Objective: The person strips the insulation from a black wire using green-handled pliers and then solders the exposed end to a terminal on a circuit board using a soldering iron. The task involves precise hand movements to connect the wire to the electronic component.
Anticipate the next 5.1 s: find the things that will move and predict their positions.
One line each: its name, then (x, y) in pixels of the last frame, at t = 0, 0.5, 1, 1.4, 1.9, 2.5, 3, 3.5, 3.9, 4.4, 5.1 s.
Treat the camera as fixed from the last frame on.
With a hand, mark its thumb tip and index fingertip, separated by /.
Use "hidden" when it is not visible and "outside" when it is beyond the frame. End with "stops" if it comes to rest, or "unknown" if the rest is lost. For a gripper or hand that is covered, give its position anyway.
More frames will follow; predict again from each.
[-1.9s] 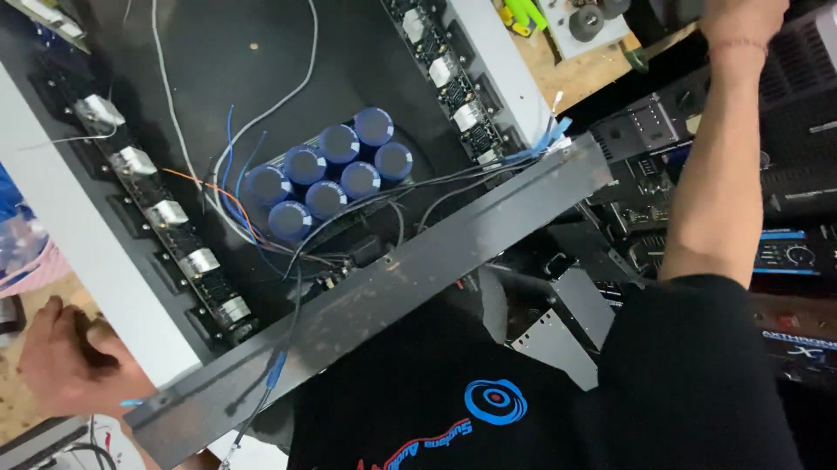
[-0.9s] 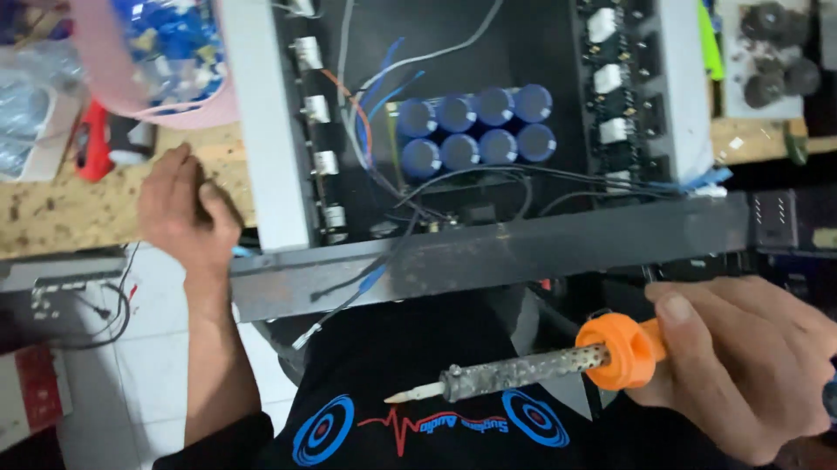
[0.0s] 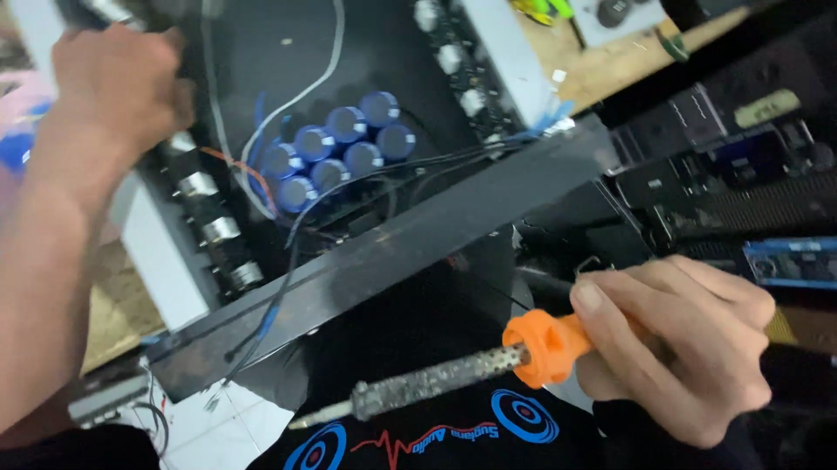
orange-handled soldering iron: (541, 349) (767, 87) (690, 84) (697, 55) (692, 60) (649, 95) (637, 107) stops
thin silver solder wire: hidden hidden (495, 109) (544, 100) (510, 156) (437, 157) (424, 159) (427, 156) stops
left hand: (181, 91)/(162, 72) (396, 39)/(411, 48) (566, 87)/(564, 106) (560, 120)/(577, 100) (543, 152)/(555, 140) (509, 134)/(528, 126) (502, 135)/(519, 133) (504, 129)/(518, 132) (502, 126)/(517, 131) (500, 127)/(510, 132) (496, 128)/(508, 134)
right hand: (604, 337)/(577, 290) (672, 119)/(675, 102) (604, 115)/(606, 117) (611, 105)/(605, 114) (622, 108)/(609, 117) (668, 105)/(665, 75) (646, 115)/(652, 87) (643, 118)/(648, 88) stops

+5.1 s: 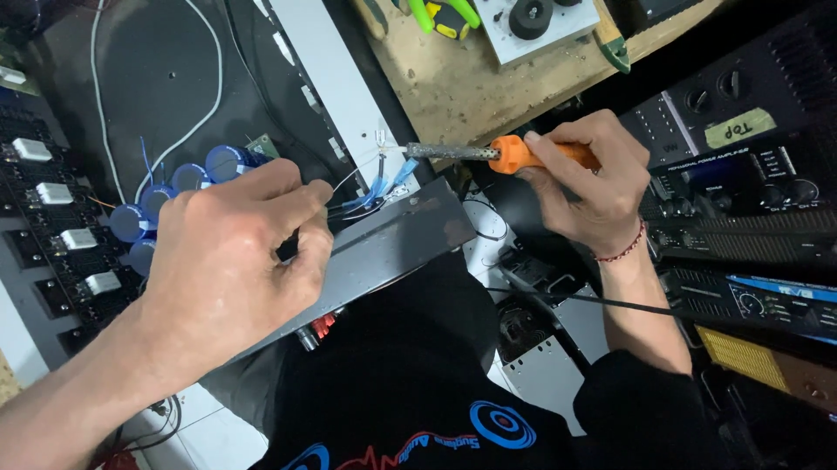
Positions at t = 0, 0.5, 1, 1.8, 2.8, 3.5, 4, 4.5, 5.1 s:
orange-handled soldering iron: (509, 153) (509, 151) (514, 147) (508, 135) stops
thin silver solder wire: (343, 181) (343, 179) (345, 178) (348, 175) (347, 175) (349, 172) (352, 168) stops
left hand: (297, 209)/(329, 207) (297, 207)/(326, 218) (298, 206)/(323, 224) (301, 205)/(326, 221) (301, 205)/(306, 233) (302, 202)/(305, 233) (310, 201)/(311, 221) (314, 197)/(311, 219) (315, 196)/(308, 219)
right hand: (517, 167)/(527, 137) (516, 167)/(528, 134) (523, 160)/(532, 131) (515, 147)/(522, 118) (511, 140)/(521, 116) stops

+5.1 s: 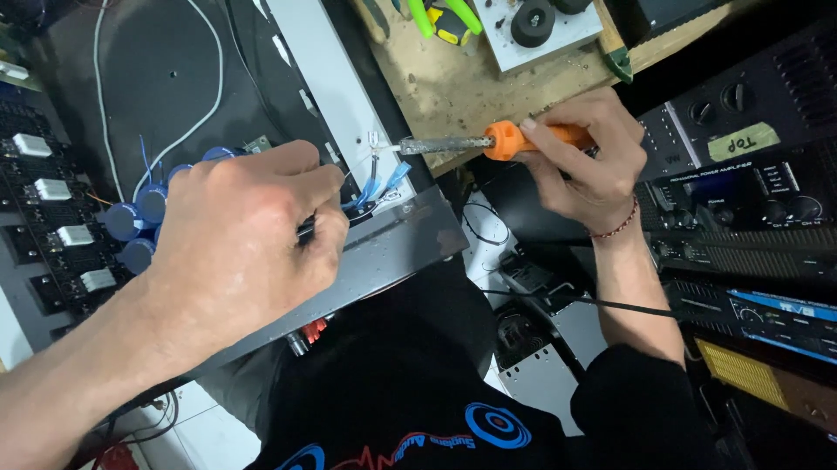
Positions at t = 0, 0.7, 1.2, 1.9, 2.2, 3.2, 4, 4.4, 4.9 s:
orange-handled soldering iron: (502, 140) (503, 139) (500, 138) (497, 138) (495, 139) (508, 183) (509, 209) (505, 211) (501, 205)
thin silver solder wire: (349, 170) (353, 164) (355, 162) (330, 193) (316, 202) (283, 238) (259, 249) (255, 248) (252, 251)
black wire with blue sleeve: (365, 195) (365, 195) (365, 195) (365, 195) (361, 193) (318, 220) (302, 226) (298, 223) (295, 223)
left hand: (307, 202)/(299, 225) (315, 199)/(306, 222) (321, 194)/(314, 211) (361, 217)/(358, 176) (363, 210)/(358, 196) (313, 234)/(326, 217) (304, 233)/(310, 218) stops
right hand: (512, 147)/(522, 125) (517, 143)/(521, 126) (515, 145)/(521, 124) (510, 146)/(517, 124) (507, 149)/(514, 125) (552, 168)/(537, 175) (555, 202)/(537, 214) (550, 197)/(533, 212) (543, 194)/(527, 206)

